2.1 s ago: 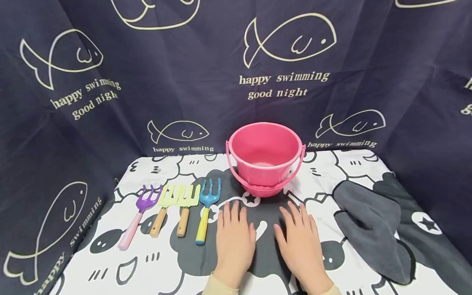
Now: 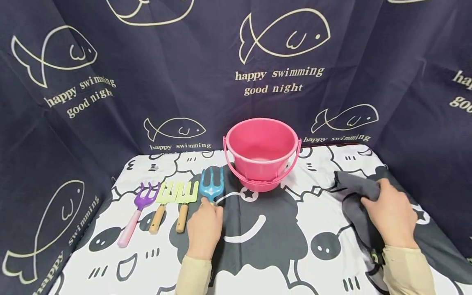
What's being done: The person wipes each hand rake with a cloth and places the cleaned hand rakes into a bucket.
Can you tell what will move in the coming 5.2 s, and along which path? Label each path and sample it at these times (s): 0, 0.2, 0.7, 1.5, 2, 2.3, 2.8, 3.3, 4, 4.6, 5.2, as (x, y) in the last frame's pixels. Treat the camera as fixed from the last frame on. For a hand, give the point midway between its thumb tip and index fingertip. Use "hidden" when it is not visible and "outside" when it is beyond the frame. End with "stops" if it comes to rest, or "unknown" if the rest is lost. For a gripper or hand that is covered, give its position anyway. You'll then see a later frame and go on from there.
blue hand rake with yellow handle: (211, 195) (216, 190) (238, 188) hidden hidden hidden hidden hidden (266, 168) (268, 166) (270, 165)
gray cloth: (360, 206) (364, 195) (335, 176) (246, 177) (253, 155) (252, 151) (253, 145) (251, 144) (256, 141) (260, 140) (265, 140)
left hand: (215, 208) (219, 203) (240, 204) (264, 214) (270, 187) (269, 184) (268, 178) (270, 177) (271, 178) (271, 180) (272, 182)
right hand: (376, 194) (382, 182) (355, 177) (260, 184) (261, 168) (262, 164) (262, 157) (263, 158) (270, 152) (278, 148) (283, 145)

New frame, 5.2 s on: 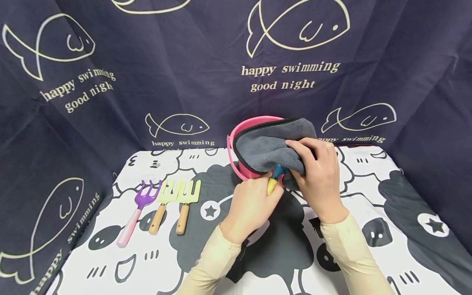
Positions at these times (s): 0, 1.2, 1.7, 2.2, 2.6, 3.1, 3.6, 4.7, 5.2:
blue hand rake with yellow handle: (277, 171) (274, 143) (260, 137) (253, 138) (263, 157) (250, 148) hidden (283, 173) (286, 177)
gray cloth: (273, 146) (267, 182) (266, 174) (277, 157) (308, 148) (269, 150) (276, 152) (300, 147) (304, 148)
left hand: (279, 189) (271, 194) (267, 181) (265, 176) (267, 178) (267, 176) (271, 186) (286, 189) (289, 192)
right hand: (293, 150) (288, 173) (285, 163) (295, 152) (307, 147) (275, 161) (275, 163) (307, 145) (308, 147)

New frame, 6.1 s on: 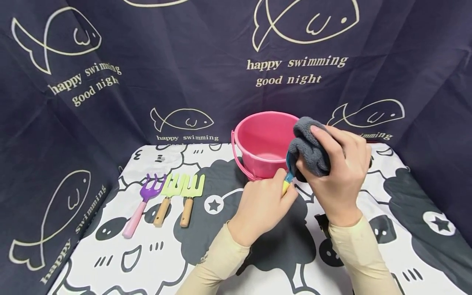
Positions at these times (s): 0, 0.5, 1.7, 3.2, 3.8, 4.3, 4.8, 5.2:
blue hand rake with yellow handle: (289, 174) (290, 166) (280, 155) (289, 137) (281, 165) (284, 161) (286, 162) (288, 164)
gray cloth: (310, 147) (332, 142) (309, 171) (288, 167) (308, 154) (319, 150) (328, 146) (350, 140)
left hand: (291, 189) (288, 185) (283, 165) (277, 172) (279, 176) (278, 179) stops
right hand: (314, 138) (343, 133) (312, 170) (287, 161) (313, 146) (330, 138) (341, 133) (366, 129)

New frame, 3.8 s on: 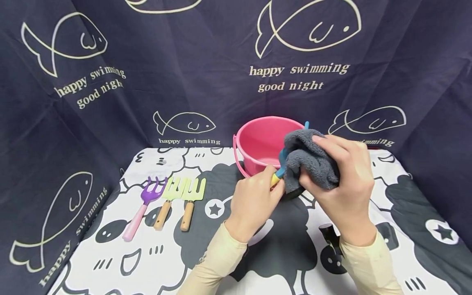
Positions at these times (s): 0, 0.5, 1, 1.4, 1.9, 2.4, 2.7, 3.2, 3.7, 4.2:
blue hand rake with yellow handle: (282, 170) (286, 166) (288, 168) (289, 169) (283, 163) (278, 148) (279, 141) (284, 131) (288, 129) (281, 173)
gray cloth: (310, 160) (321, 156) (330, 152) (352, 147) (351, 157) (284, 177) (283, 169) (282, 165) (286, 158) (300, 155)
left hand: (281, 181) (279, 184) (278, 185) (278, 185) (272, 180) (269, 176) (272, 175) (277, 183) (274, 179) (281, 180)
right hand: (315, 152) (331, 144) (343, 139) (368, 135) (363, 155) (287, 174) (286, 169) (273, 174) (282, 164) (300, 156)

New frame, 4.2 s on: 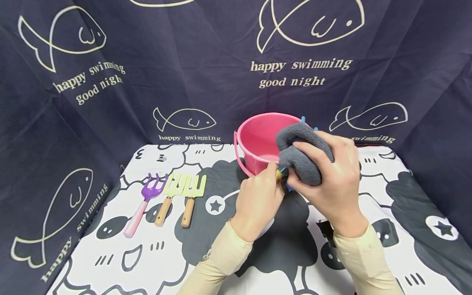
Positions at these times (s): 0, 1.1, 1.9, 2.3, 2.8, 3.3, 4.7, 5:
blue hand rake with yellow handle: (282, 170) (287, 160) (273, 141) (286, 157) (280, 157) (273, 156) stops
gray cloth: (302, 153) (341, 140) (339, 142) (330, 143) (326, 143) (326, 143) (313, 164) (306, 166)
light green hand rake with wooden handle: (192, 196) (192, 196) (192, 196) (192, 196) (192, 196) (192, 196) (195, 193) (198, 188)
left hand: (282, 178) (280, 179) (270, 145) (284, 154) (289, 150) (259, 141) (197, 205) (197, 194)
right hand: (302, 154) (346, 138) (343, 139) (332, 142) (329, 142) (329, 142) (315, 164) (307, 167)

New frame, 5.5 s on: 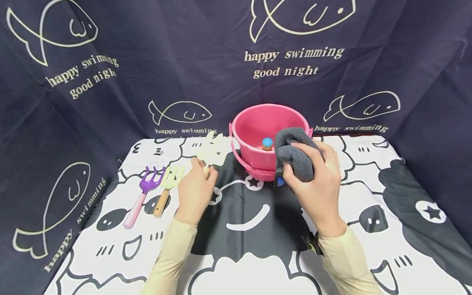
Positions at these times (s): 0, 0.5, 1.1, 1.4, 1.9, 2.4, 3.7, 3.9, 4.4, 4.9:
gray cloth: (295, 153) (292, 155) (289, 154) (280, 157) (274, 157) (277, 149) (306, 135) (294, 154) (274, 170) (276, 162)
light green hand rake with wooden handle: (211, 158) (241, 159) (247, 163) (250, 162) (273, 134) (278, 125) (267, 152) (264, 157) (278, 142) (285, 138)
left hand: (211, 169) (242, 169) (250, 176) (256, 175) (267, 177) (271, 170) (269, 167) (268, 165) (264, 175) (262, 175)
right hand: (295, 154) (292, 156) (288, 157) (282, 158) (274, 162) (278, 151) (307, 136) (298, 155) (274, 175) (278, 164)

